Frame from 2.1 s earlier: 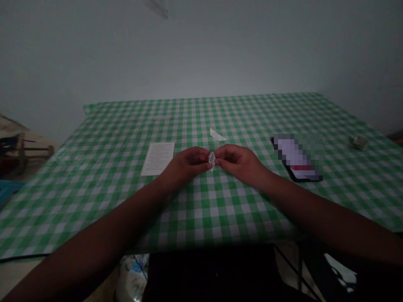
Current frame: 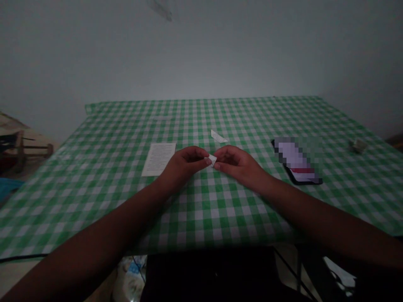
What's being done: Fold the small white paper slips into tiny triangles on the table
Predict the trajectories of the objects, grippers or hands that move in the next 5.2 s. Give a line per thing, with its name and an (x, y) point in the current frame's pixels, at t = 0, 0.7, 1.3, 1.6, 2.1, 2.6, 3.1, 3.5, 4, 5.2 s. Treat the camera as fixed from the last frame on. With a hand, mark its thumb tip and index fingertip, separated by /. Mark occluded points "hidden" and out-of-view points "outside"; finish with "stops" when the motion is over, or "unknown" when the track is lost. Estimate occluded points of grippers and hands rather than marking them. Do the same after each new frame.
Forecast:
small folded white paper boat: (212, 159) (212, 162) (212, 165) (214, 170) (213, 163) (213, 161) (214, 176) (213, 171) (211, 162) (212, 163)
left hand: (213, 161)/(208, 158) (211, 160)/(205, 158) (209, 165)/(208, 160) (211, 169)/(213, 170) (212, 169)/(213, 160) (213, 164)/(209, 169) (213, 173)/(211, 177) (210, 169)/(207, 175) (204, 164)/(204, 170) (214, 170)/(214, 174)
right hand: (213, 166)/(216, 158) (212, 171)/(216, 163) (216, 166)/(219, 161) (217, 164)/(215, 164) (214, 169)/(214, 162) (214, 167)/(214, 165) (214, 173)/(216, 180) (211, 177)/(212, 177) (216, 161)/(218, 166) (216, 161)/(216, 164)

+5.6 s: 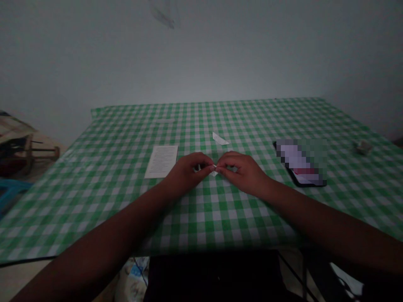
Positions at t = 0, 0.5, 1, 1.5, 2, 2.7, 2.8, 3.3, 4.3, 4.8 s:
small folded white paper boat: (214, 171) (215, 174) (214, 174) (215, 175) (214, 159) (214, 156) (215, 157) (213, 162) (215, 166) (216, 167)
left hand: (215, 168)/(214, 170) (215, 171)/(215, 174) (213, 173)/(215, 173) (214, 170)/(214, 172) (204, 156)/(203, 158) (200, 154)/(199, 156) (201, 155)/(200, 158) (206, 164)/(213, 163) (215, 170)/(211, 166) (214, 170)/(212, 167)
right hand: (216, 169)/(217, 173) (215, 172)/(218, 176) (217, 174)/(217, 175) (219, 172)/(221, 175) (224, 159)/(225, 161) (226, 154)/(228, 155) (226, 153)/(228, 156) (225, 161)/(221, 160) (218, 168)/(222, 162) (217, 171)/(220, 164)

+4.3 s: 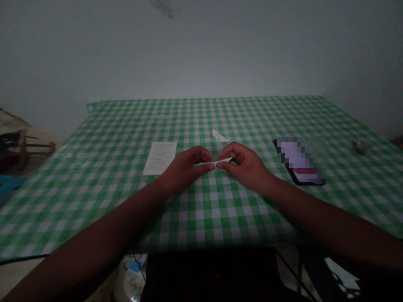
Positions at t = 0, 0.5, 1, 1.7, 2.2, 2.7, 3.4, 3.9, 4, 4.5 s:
left hand: (215, 167)/(211, 163) (214, 167)/(212, 164) (212, 168)/(209, 165) (204, 168)/(209, 167) (205, 167)/(210, 163) (215, 171)/(216, 166) (213, 172)/(212, 163) (212, 169)/(207, 160) (212, 169)/(207, 160) (206, 160)/(209, 160)

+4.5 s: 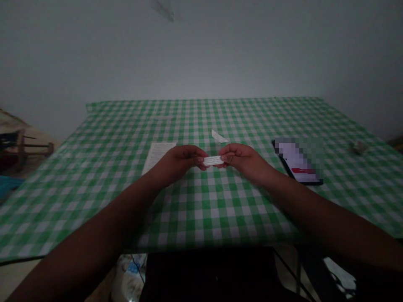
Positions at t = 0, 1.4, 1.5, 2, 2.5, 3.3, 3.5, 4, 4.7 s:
small folded white paper boat: (219, 138) (219, 138) (219, 138) (218, 136) (210, 146) (208, 143) (205, 146) (204, 150) (200, 151)
left hand: (205, 160)/(208, 160) (206, 163)/(213, 162) (206, 163)/(213, 161) (200, 158)/(204, 152) (200, 158)/(202, 152) (201, 155)/(198, 143) (205, 155)/(204, 146) (207, 155)/(209, 146) (199, 149)/(201, 138)
right hand: (220, 158)/(221, 158) (220, 161)/(216, 162) (223, 156)/(217, 153) (224, 154)/(219, 146) (221, 159)/(214, 149) (221, 156)/(213, 147) (219, 161)/(211, 153) (218, 164)/(211, 155) (214, 168)/(212, 164)

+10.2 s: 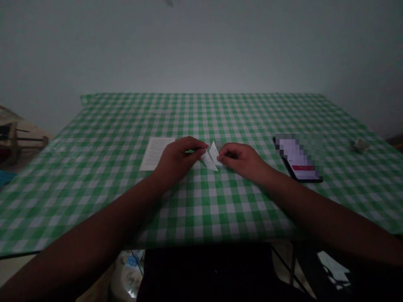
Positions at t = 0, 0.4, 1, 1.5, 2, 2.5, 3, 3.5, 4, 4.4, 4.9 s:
small folded white paper boat: (215, 154) (214, 155) (213, 159) (214, 154) (210, 157) (211, 159) (212, 159) (211, 159) (211, 158) (211, 157) (222, 143)
small folded white paper boat: (208, 162) (208, 162) (209, 164) (213, 158) (210, 160) (211, 161) (212, 161) (211, 161) (211, 160) (211, 159) (222, 145)
left hand: (204, 151)/(208, 150) (204, 150)/(206, 149) (206, 152)/(209, 152) (206, 157)/(213, 149) (200, 161)/(210, 154) (202, 161)/(206, 162) (202, 162)/(207, 162) (201, 162)/(205, 164) (202, 162)/(204, 167) (203, 160)/(205, 167) (187, 151)/(182, 140)
right hand: (218, 159)/(220, 161) (218, 160)/(220, 163) (215, 165)/(217, 167) (222, 161)/(221, 163) (220, 161)/(215, 160) (219, 163)/(215, 164) (218, 163)/(215, 164) (220, 164)/(217, 164) (219, 162)/(217, 164) (220, 162)/(218, 165) (228, 150)/(225, 151)

